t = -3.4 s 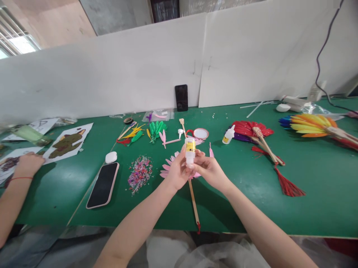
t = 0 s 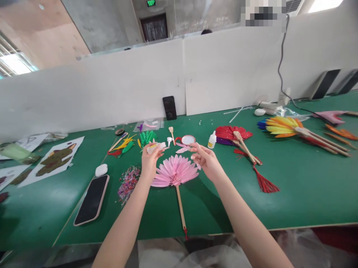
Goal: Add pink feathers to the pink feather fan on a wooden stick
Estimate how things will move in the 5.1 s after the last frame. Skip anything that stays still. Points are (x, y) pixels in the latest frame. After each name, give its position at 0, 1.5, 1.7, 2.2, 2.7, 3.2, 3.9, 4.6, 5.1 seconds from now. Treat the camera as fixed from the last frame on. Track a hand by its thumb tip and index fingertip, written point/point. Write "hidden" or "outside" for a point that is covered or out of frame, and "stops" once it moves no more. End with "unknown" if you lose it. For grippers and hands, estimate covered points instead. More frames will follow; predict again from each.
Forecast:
small white glue bottle with yellow label: (156, 147) (203, 135) stops
left hand: (160, 146)/(154, 143) (205, 136)/(201, 133) (201, 138)/(196, 131) (118, 187)/(101, 177) (88, 222)/(73, 211) (100, 211)/(89, 200) (97, 212)/(89, 202) (127, 219)/(124, 207) (115, 213)/(91, 208)
right hand: (197, 146)/(192, 146) (212, 140)/(208, 138) (210, 141)/(205, 140) (199, 147)/(196, 146) (195, 150)/(193, 148) (196, 150)/(195, 152) (196, 150)/(195, 154) (192, 151)/(191, 155) (191, 152)/(191, 155)

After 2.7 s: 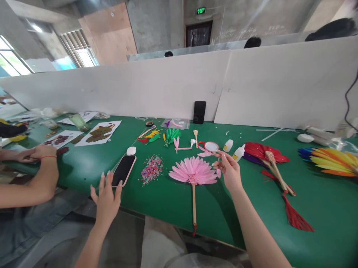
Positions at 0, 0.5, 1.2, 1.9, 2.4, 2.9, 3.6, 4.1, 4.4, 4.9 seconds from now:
left hand: (120, 184)/(112, 173) (128, 180)/(122, 168) (127, 180)/(122, 170) (149, 193)/(148, 183) (140, 185)/(125, 175) (133, 180)/(119, 170) (127, 179)/(111, 172) stops
right hand: (222, 155)/(219, 153) (223, 155)/(220, 157) (223, 155)/(219, 159) (219, 155)/(215, 159) (217, 156)/(215, 159) (216, 155)/(213, 156) (216, 156)/(213, 161) (215, 157)/(212, 161) (214, 157)/(211, 157) (214, 157)/(212, 160)

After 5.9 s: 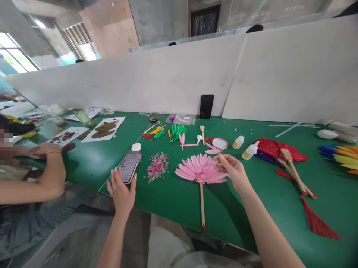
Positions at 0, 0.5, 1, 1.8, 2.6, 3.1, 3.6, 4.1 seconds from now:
left hand: (135, 177)/(119, 168) (141, 178)/(132, 168) (192, 174)/(192, 162) (222, 162)/(222, 152) (221, 163)/(220, 153) (217, 160)/(218, 158) (210, 155)/(216, 153) (212, 155)/(214, 156)
right hand: (221, 155)/(218, 160) (215, 160)/(214, 162) (215, 159)/(214, 162) (217, 156)/(217, 164) (216, 158)/(216, 159) (219, 155)/(213, 160) (229, 152)/(211, 155) (231, 151)/(212, 154)

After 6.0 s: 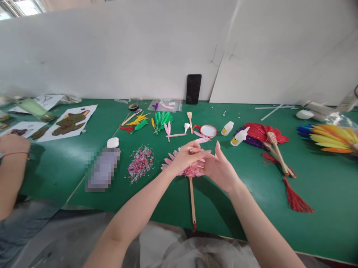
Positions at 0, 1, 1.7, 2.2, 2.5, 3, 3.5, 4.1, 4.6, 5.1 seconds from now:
right hand: (215, 143)/(189, 150) (222, 140)/(194, 142) (205, 154)/(201, 137) (205, 155)/(198, 140) (209, 155)/(199, 139) (208, 159)/(195, 149) (208, 151)/(200, 153) (203, 155)/(191, 154) (205, 153)/(190, 153) (204, 154)/(195, 155)

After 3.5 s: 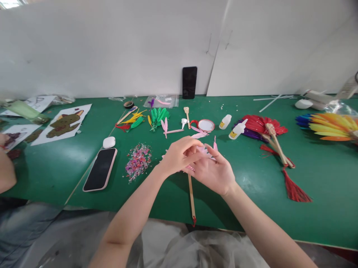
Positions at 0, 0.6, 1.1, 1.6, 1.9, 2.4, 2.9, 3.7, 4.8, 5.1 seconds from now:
left hand: (203, 153)/(203, 149) (200, 146)/(202, 151) (202, 152)/(205, 148) (198, 153)/(203, 149) (196, 152)/(202, 150) (197, 155)/(204, 148) (202, 152)/(202, 154) (201, 155)/(205, 156) (204, 157)/(202, 159) (205, 156)/(203, 156)
right hand: (205, 146)/(196, 148) (200, 150)/(187, 150) (202, 148)/(186, 149) (201, 149)/(191, 151) (201, 150)/(192, 151) (201, 150)/(193, 150) (199, 155)/(190, 152) (201, 157)/(198, 156) (204, 154)/(195, 142) (206, 153)/(197, 141)

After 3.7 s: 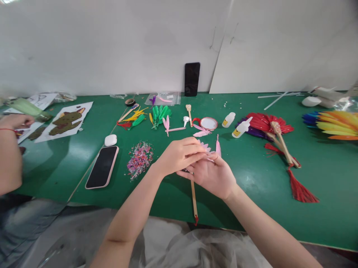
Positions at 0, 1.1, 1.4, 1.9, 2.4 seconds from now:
left hand: (204, 154)/(208, 155) (207, 155)/(205, 158) (208, 155)/(206, 154) (208, 154)/(204, 154) (189, 132)/(189, 133)
right hand: (204, 156)/(201, 155) (207, 152)/(198, 140) (209, 151)/(200, 139) (210, 152)/(199, 140) (212, 143)/(208, 141)

